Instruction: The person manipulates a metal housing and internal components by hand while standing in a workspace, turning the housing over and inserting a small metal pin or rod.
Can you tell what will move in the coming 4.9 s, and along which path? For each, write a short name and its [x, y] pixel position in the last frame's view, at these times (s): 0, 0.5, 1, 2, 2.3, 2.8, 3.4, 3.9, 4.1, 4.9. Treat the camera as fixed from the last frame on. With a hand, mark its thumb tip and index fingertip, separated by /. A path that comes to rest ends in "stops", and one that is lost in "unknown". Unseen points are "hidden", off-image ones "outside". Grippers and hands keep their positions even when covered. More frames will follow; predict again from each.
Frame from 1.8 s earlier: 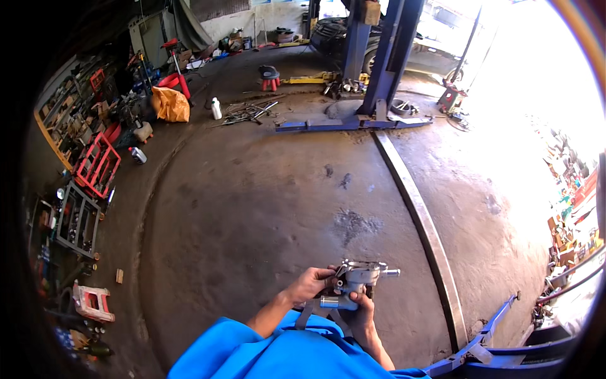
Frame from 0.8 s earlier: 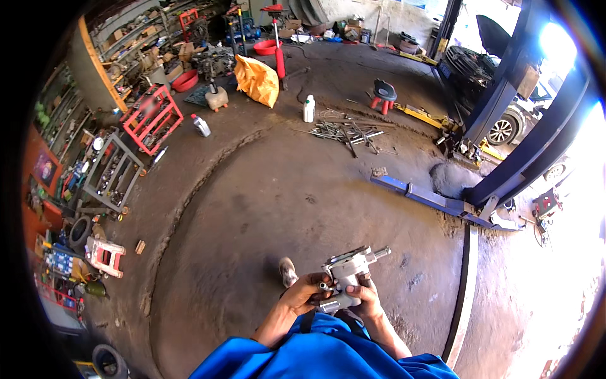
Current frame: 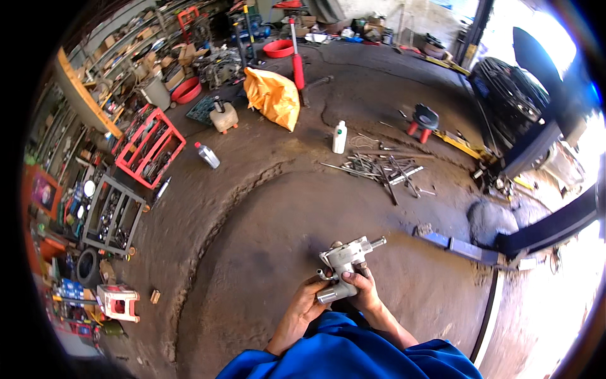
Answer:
silver metal housing with pipe outlets: [346, 264] [327, 125] [342, 74] [340, 31] [358, 37] [393, 27] [431, 36] [455, 46] [467, 50] [492, 67]
left hand: [325, 278]/[331, 273] [295, 149]/[302, 150] [309, 84]/[313, 86] [325, 32]/[327, 34] [332, 40]/[334, 41] [391, 17]/[394, 19] [430, 21]/[433, 27] [451, 37]/[455, 47] [462, 43]/[468, 53] [490, 65]/[490, 67]
right hand: [348, 274]/[337, 260] [329, 119]/[320, 119] [341, 74]/[340, 76] [340, 30]/[337, 33] [357, 35]/[357, 39] [389, 25]/[392, 27] [429, 33]/[431, 38] [451, 45]/[453, 48] [464, 49]/[466, 52] [491, 65]/[491, 67]

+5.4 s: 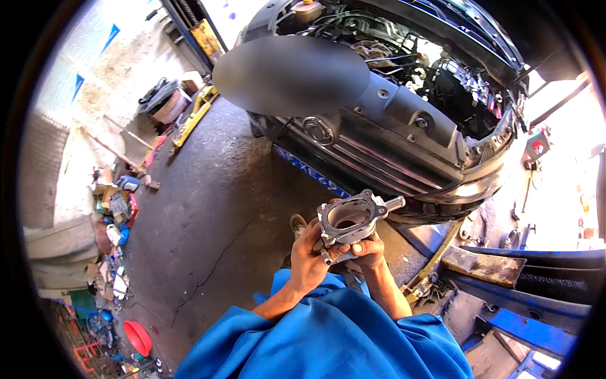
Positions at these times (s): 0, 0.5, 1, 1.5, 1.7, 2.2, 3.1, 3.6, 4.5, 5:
silver metal housing with pipe outlets: [348, 224] [357, 158] [355, 124] [372, 93] [374, 90] [412, 92] [383, 99] [402, 106] [413, 105] [367, 132]
left hand: [350, 247]/[337, 219] [341, 177]/[341, 160] [352, 136]/[345, 116] [373, 96]/[361, 90] [375, 93]/[365, 95] [397, 85]/[396, 88] [371, 101]/[372, 95] [393, 107]/[390, 100] [398, 103]/[394, 101] [363, 140]/[363, 143]
right hand: [358, 249]/[335, 212] [350, 188]/[343, 158] [347, 144]/[345, 127] [376, 108]/[362, 97] [378, 103]/[362, 95] [418, 101]/[403, 93] [385, 105]/[379, 98] [407, 111]/[396, 104] [423, 114]/[404, 102] [374, 144]/[363, 132]

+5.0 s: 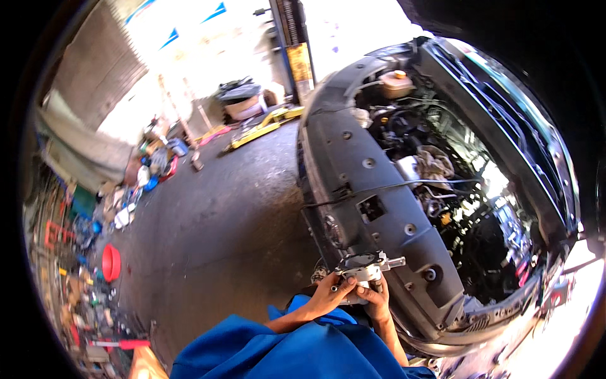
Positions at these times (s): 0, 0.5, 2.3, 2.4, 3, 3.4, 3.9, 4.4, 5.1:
silver metal housing with pipe outlets: [363, 272] [313, 267] [118, 179] [117, 178] [116, 158] [118, 144] [130, 127] [128, 130] [131, 123]
left hand: [352, 280]/[356, 276] [303, 277]/[311, 273] [114, 183]/[113, 183] [114, 182]/[113, 181] [116, 158]/[112, 158] [114, 146]/[117, 147] [127, 129]/[130, 130] [124, 131]/[127, 133] [126, 124]/[130, 128]
right hand: [359, 290]/[361, 269] [307, 287]/[311, 266] [120, 184]/[120, 185] [119, 183]/[120, 184] [117, 161]/[116, 162] [120, 144]/[118, 147] [130, 127]/[131, 128] [128, 131]/[133, 132] [129, 122]/[132, 124]

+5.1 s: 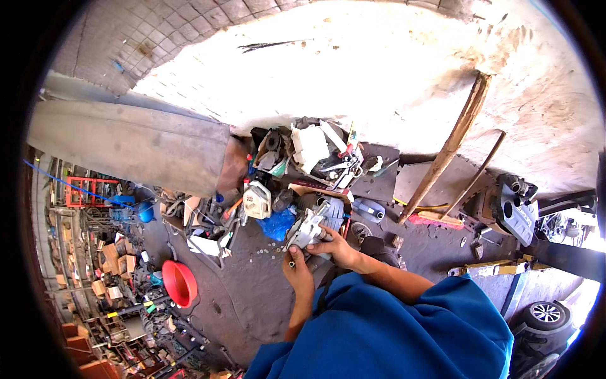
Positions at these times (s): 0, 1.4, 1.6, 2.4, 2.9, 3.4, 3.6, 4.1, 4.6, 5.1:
silver metal housing with pipe outlets: [308, 230] [275, 223] [276, 225] [271, 254] [280, 275] [285, 269] [277, 255] [234, 240] [197, 276] [180, 289]
red caulking gun with white sealant tube: [345, 150] [345, 150] [345, 150] [345, 150] [350, 149] [349, 156] [366, 169] [466, 156] [409, 224] [332, 289]
left hand: [290, 247]/[300, 243] [271, 243]/[271, 234] [270, 245]/[271, 237] [269, 269]/[267, 260] [276, 284]/[275, 276] [276, 277]/[279, 270] [263, 261]/[266, 255] [220, 252]/[224, 254] [186, 287]/[175, 275] [173, 293]/[155, 281]
right hand: [311, 248]/[306, 228] [277, 239]/[279, 219] [276, 243]/[283, 218] [328, 190]/[326, 197] [338, 165]/[341, 175] [355, 178]/[354, 185] [375, 199]/[366, 202] [468, 216]/[453, 192] [418, 300]/[402, 250] [366, 322]/[366, 282]

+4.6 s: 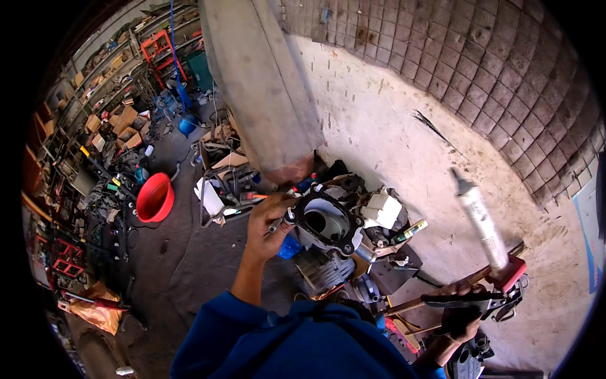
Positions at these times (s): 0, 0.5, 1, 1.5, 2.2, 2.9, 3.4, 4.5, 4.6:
silver metal housing with pipe outlets: [325, 223] [339, 219] [343, 218] [350, 216] [350, 210] [349, 206] [340, 199] stops
red caulking gun with white sealant tube: [501, 267] [456, 285] [445, 295] [442, 297] [438, 303] [432, 311] [431, 313] [424, 316] [422, 317]
left hand: [297, 220]/[296, 202] [310, 215]/[317, 189] [324, 221]/[336, 191] [332, 214]/[337, 192] [329, 209]/[334, 188] [320, 205]/[321, 186] [307, 197]/[309, 179] [301, 197]/[303, 180] [299, 197]/[302, 178]
right hand: [479, 316]/[477, 289] [440, 326]/[450, 301] [434, 325]/[444, 303] [430, 321]/[439, 301] [427, 319]/[435, 304] [424, 324]/[431, 311] [422, 329]/[428, 318] [419, 327]/[424, 314] [419, 327]/[425, 314]

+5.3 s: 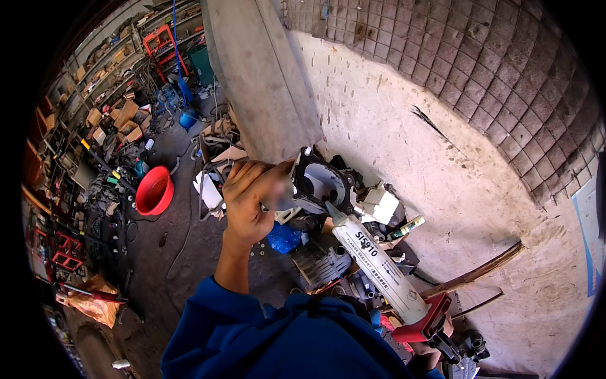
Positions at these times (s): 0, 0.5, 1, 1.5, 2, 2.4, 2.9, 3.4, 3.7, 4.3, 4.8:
silver metal housing with pipe outlets: [319, 184] [315, 182] [310, 181] [310, 187] [315, 197] [319, 206] stops
left hand: [278, 192]/[287, 160] [276, 185]/[279, 162] [273, 184]/[274, 161] [272, 189]/[271, 166] [277, 193]/[278, 171] [282, 203]/[283, 182] [295, 212]/[296, 183] [299, 214]/[303, 185] [300, 216]/[300, 185] [292, 217]/[290, 186] [282, 202]/[285, 183]

